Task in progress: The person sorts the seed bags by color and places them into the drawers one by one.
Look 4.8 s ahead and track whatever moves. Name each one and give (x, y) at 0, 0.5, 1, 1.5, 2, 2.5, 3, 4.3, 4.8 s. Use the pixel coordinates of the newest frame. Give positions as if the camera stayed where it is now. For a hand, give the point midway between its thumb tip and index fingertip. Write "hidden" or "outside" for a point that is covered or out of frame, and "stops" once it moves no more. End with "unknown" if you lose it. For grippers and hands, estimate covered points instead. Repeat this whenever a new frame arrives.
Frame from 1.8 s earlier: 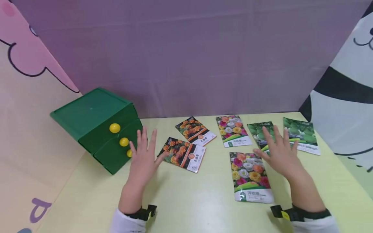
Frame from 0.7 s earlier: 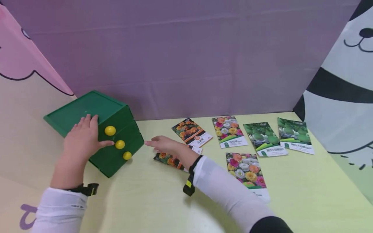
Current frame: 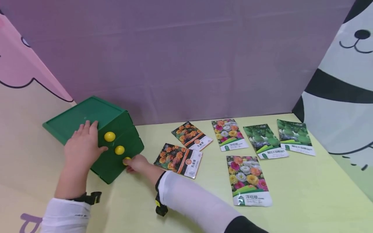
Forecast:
green drawer with yellow knob: (122, 163) (125, 163) (131, 167) (137, 171) (140, 173) stops
orange marigold seed packet: (179, 160) (179, 160) (179, 160) (179, 160) (179, 160) (179, 160) (179, 160) (198, 161) (201, 142)
right hand: (125, 165) (131, 167) (143, 174) (156, 184) (160, 184) (187, 150) (199, 158) (205, 154) (211, 136)

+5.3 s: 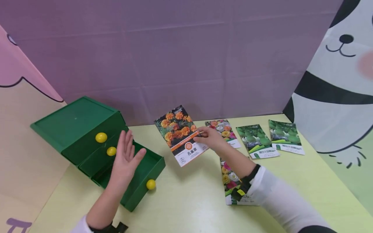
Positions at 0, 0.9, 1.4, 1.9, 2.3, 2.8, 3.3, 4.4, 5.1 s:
orange marigold seed packet: (181, 135) (164, 160) (164, 163) (154, 166) (147, 169) (139, 167) (135, 167) (135, 169) (121, 164)
orange marigold seed packet: (183, 135) (183, 135) (183, 135) (183, 135) (183, 135) (183, 135) (183, 135) (190, 137) (193, 135)
left hand: (134, 138) (153, 153) (152, 155) (143, 159) (134, 164) (126, 166) (121, 167) (119, 162) (134, 140)
right hand: (195, 135) (180, 155) (178, 158) (180, 138) (189, 132) (192, 140) (193, 139) (194, 139) (197, 136)

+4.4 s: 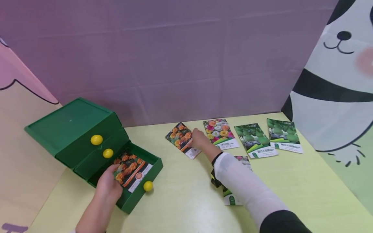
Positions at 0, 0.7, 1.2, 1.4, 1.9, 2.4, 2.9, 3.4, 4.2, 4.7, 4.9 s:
orange marigold seed packet: (131, 171) (116, 167) (116, 167) (116, 167) (116, 167) (116, 167) (116, 167) hidden hidden hidden hidden
orange marigold seed packet: (183, 140) (186, 138) (188, 129) (181, 128) (162, 145) (158, 153) (147, 159) (134, 167) (127, 170) (126, 174) (127, 174)
left hand: (115, 164) (130, 142) (141, 135) (145, 134) (153, 138) (152, 144) (137, 151) (124, 163) (113, 165) (109, 163) (108, 164)
right hand: (192, 140) (195, 137) (197, 125) (193, 124) (177, 138) (173, 145) (174, 140) (169, 173) (154, 180) (152, 183) (152, 184)

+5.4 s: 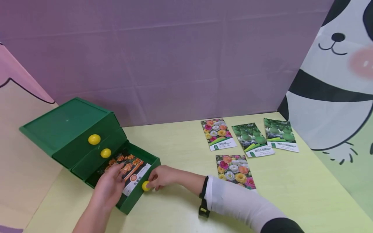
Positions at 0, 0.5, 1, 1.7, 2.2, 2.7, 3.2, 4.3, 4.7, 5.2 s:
green drawer with yellow knob: (136, 191) (137, 190) (137, 190) (136, 190) (126, 179) (115, 172) (110, 166) (106, 172) stops
left hand: (122, 161) (99, 119) (79, 114) (83, 120) stops
right hand: (149, 186) (149, 186) (149, 187) (148, 186) (137, 175) (124, 170) (118, 166) (115, 157) (108, 155) (108, 153)

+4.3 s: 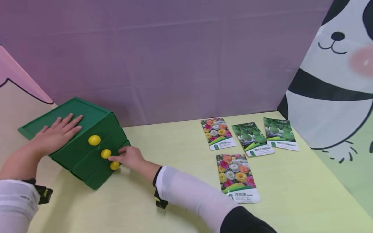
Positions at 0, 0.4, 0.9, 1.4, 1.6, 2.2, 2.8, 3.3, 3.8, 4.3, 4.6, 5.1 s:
green drawer with yellow knob: (101, 155) (101, 155) (101, 155) (102, 156) (104, 158) (108, 160) (111, 163) (113, 165) (113, 164) (110, 164) stops
right hand: (115, 157) (108, 156) (108, 154) (111, 156) (113, 157) (125, 164) (132, 172) (138, 175) (140, 175) (166, 161) (214, 149) (250, 169)

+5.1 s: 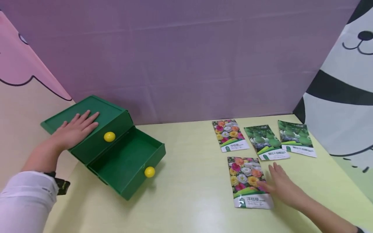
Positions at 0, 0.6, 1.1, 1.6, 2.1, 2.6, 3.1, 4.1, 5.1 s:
multicolored flower seed packet: (248, 182) (247, 181) (244, 185) (239, 186) (242, 184) (238, 155) (222, 149) (200, 163) (197, 167)
right hand: (263, 173) (257, 180) (253, 181) (249, 180) (251, 173) (249, 152) (235, 144) (215, 159) (211, 160)

